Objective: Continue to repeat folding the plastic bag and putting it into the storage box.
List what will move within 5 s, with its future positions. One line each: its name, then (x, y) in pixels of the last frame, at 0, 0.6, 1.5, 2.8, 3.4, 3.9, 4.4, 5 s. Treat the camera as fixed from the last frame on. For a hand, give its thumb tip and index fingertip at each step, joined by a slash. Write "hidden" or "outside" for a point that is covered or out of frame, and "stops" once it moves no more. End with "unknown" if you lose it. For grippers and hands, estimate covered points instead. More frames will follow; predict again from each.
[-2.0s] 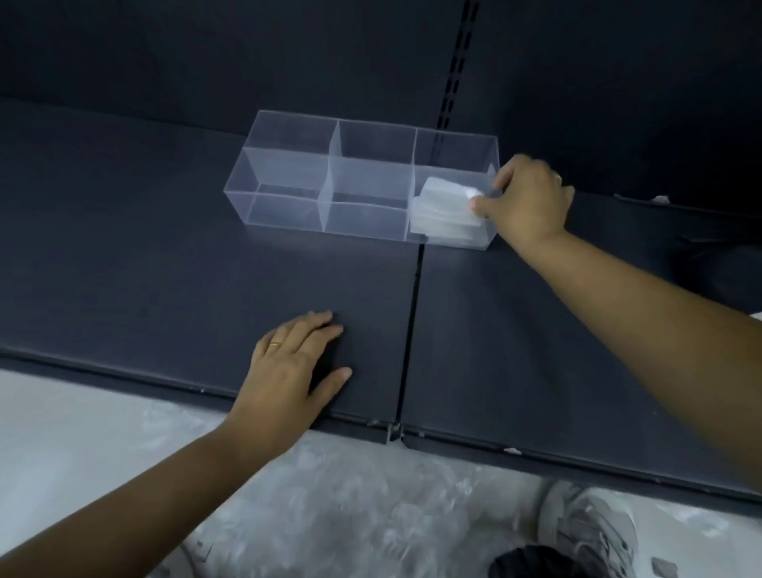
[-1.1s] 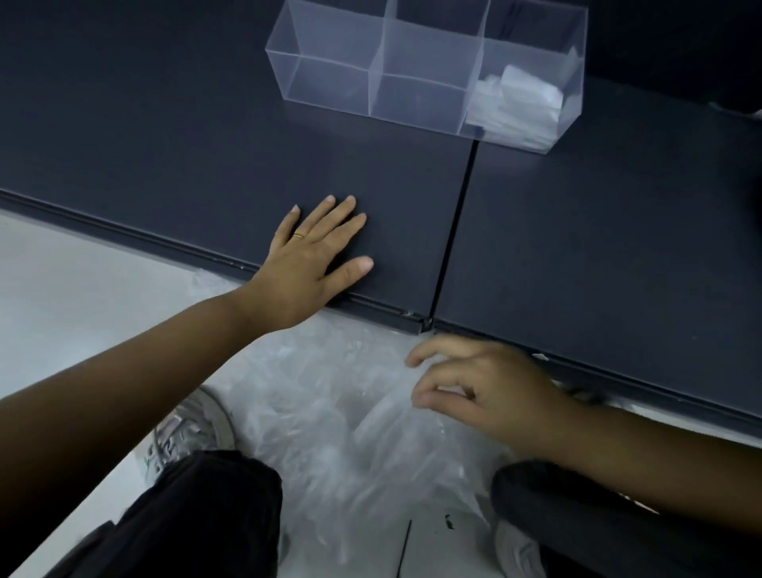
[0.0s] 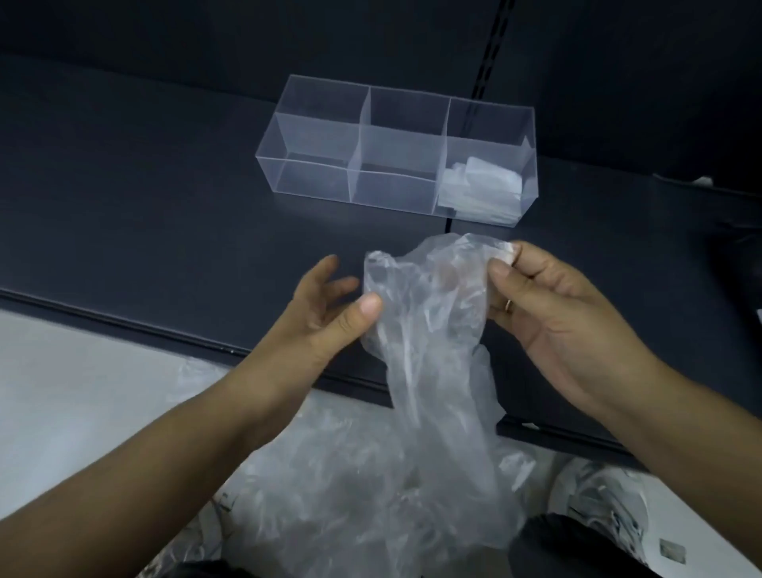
clear plastic bag: (441, 358) (444, 338) (354, 350) (380, 305) (393, 294) (415, 316) (417, 320) (405, 307)
left hand: (386, 294)/(350, 252) (348, 292)/(344, 345) (339, 247)/(347, 268) (299, 338)/(305, 361) (294, 347)/(296, 372) (319, 307)/(322, 304) (358, 294)/(329, 242) (381, 382)/(359, 322)
right hand: (492, 270)/(468, 276) (538, 216)/(532, 235) (421, 310)/(413, 291) (512, 346)/(511, 374) (559, 336)/(556, 354) (544, 292)/(549, 265) (532, 270)/(557, 238) (430, 346)/(440, 291)

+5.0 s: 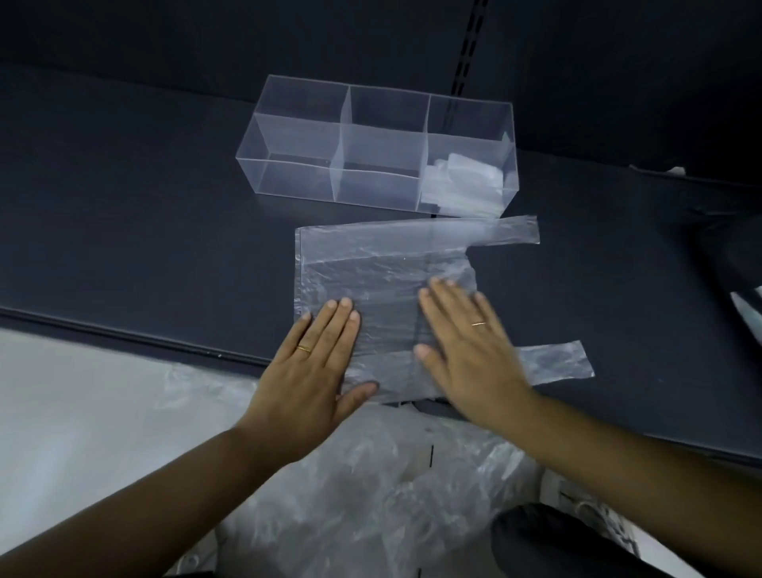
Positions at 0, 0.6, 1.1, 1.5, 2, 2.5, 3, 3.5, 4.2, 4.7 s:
clear plastic bag: (393, 304) (387, 305) (372, 317) (379, 295) (383, 290) (369, 295) (385, 294) (388, 284) (367, 285) (382, 284)
left hand: (371, 379)/(347, 320) (334, 399)/(346, 381) (288, 360)/(304, 344) (296, 264)/(302, 258) (343, 308)/(327, 261) (352, 330)/(327, 274) (358, 352)/(347, 297) (366, 322)/(371, 308) (248, 286)/(254, 299) (376, 334)/(344, 277)
right hand: (419, 341)/(426, 287) (371, 430)/(374, 336) (498, 382)/(500, 395) (512, 264)/(516, 280) (509, 252)/(520, 243) (376, 293)/(383, 242) (460, 334)/(460, 313) (454, 298)/(459, 291) (426, 269)/(434, 280) (411, 263)/(406, 224)

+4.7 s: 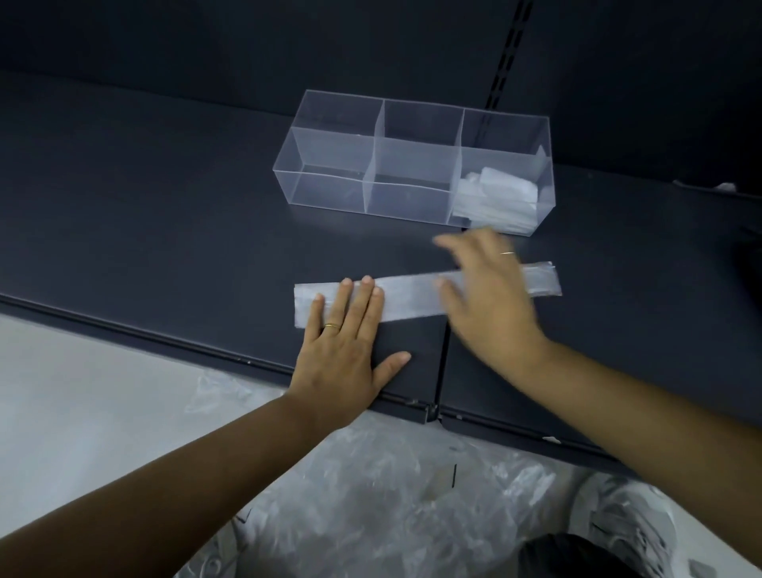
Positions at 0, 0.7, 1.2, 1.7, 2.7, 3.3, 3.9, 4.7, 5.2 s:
clear plastic bag: (411, 297) (417, 294) (442, 328) (442, 319) (406, 310) (396, 293) (394, 290) (395, 289) (460, 244)
left hand: (404, 348)/(372, 288) (405, 348)/(374, 295) (482, 403)/(475, 312) (478, 297)/(512, 306) (450, 389)/(431, 324) (384, 279)/(400, 282) (394, 303)/(376, 254) (413, 316)/(358, 258) (441, 239)/(433, 241)
right hand: (441, 277)/(438, 238) (523, 274)/(525, 269) (552, 379)/(545, 364) (501, 269)/(447, 324) (446, 324)/(449, 330) (419, 305)/(418, 294) (408, 283)/(407, 286) (402, 294)/(414, 291) (472, 236)/(485, 234)

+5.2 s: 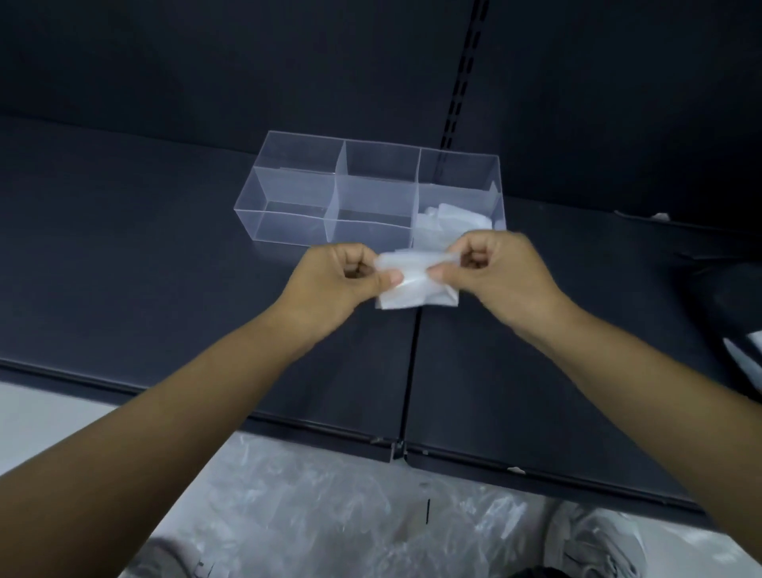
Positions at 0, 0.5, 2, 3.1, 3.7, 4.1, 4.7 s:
clear plastic bag: (417, 280) (465, 215) (461, 221) stops
clear plastic bag: hidden hidden (375, 484) (349, 394) (343, 386) (385, 388) (380, 386)
left hand: (398, 276)/(390, 278) (361, 343)/(364, 335) (357, 423)/(380, 399) (339, 283)/(348, 299) (304, 283)/(326, 302) (258, 298)/(257, 314) (297, 288)/(301, 306)
right hand: (428, 272)/(440, 270) (487, 212)/(496, 191) (403, 379)/(422, 401) (384, 344)/(378, 338) (385, 355)/(401, 367) (476, 255)/(463, 272) (497, 270)/(496, 294)

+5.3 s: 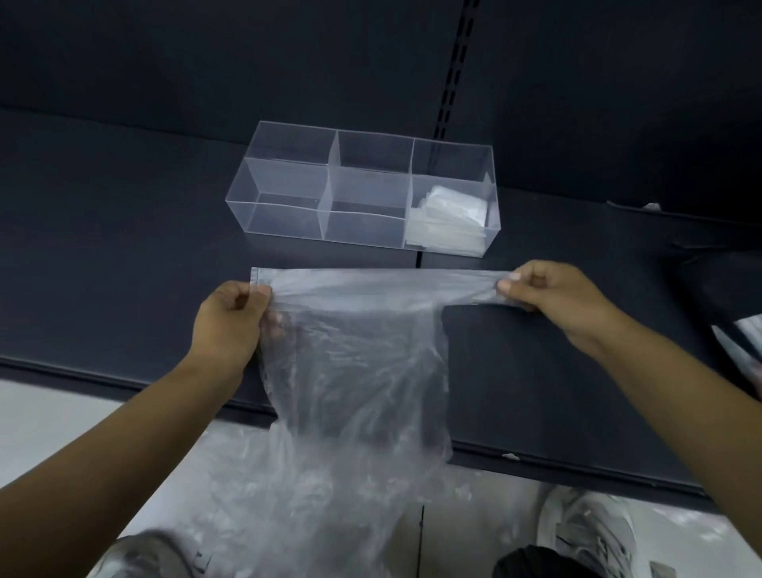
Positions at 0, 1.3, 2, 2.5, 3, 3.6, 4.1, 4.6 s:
clear plastic bag: (363, 364) (344, 326) (327, 319) (330, 320) (367, 353) (364, 366) (382, 348) (369, 342)
left hand: (261, 282)/(267, 300) (248, 352)/(248, 372) (221, 384)/(238, 391) (214, 383)/(222, 387) (290, 372)/(284, 357) (341, 357)/(321, 298) (338, 342)/(315, 282) (348, 384)/(322, 329)
right hand: (496, 286)/(507, 294) (488, 350)/(495, 355) (460, 360)/(452, 347) (503, 316)/(507, 347) (535, 375)/(527, 354) (364, 324)/(356, 279) (513, 302)/(535, 268) (397, 374)/(405, 320)

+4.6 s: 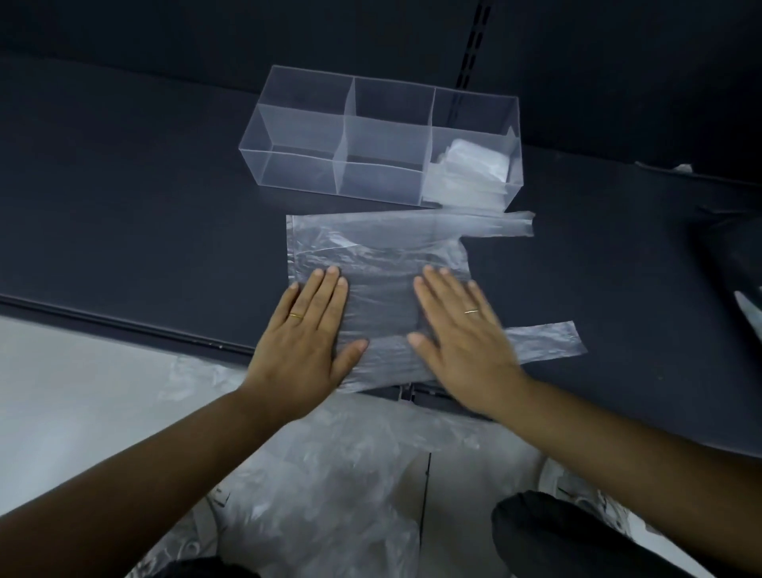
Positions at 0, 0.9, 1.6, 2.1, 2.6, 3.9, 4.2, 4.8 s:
clear plastic bag: (383, 298) (376, 305) (370, 282) (376, 280) (363, 283) (384, 287) (384, 282) (393, 280)
left hand: (362, 337)/(337, 284) (332, 381)/(336, 376) (277, 247)/(276, 262) (333, 291)/(314, 248) (346, 319)/(312, 260) (368, 326)/(370, 324) (291, 292)/(290, 307) (368, 343)/(341, 281)
right hand: (410, 329)/(420, 278) (421, 378)/(417, 375) (506, 244)/(513, 254) (508, 237)/(515, 235) (376, 291)/(379, 238) (424, 324)/(418, 299) (450, 269)/(457, 272) (431, 263)/(428, 228)

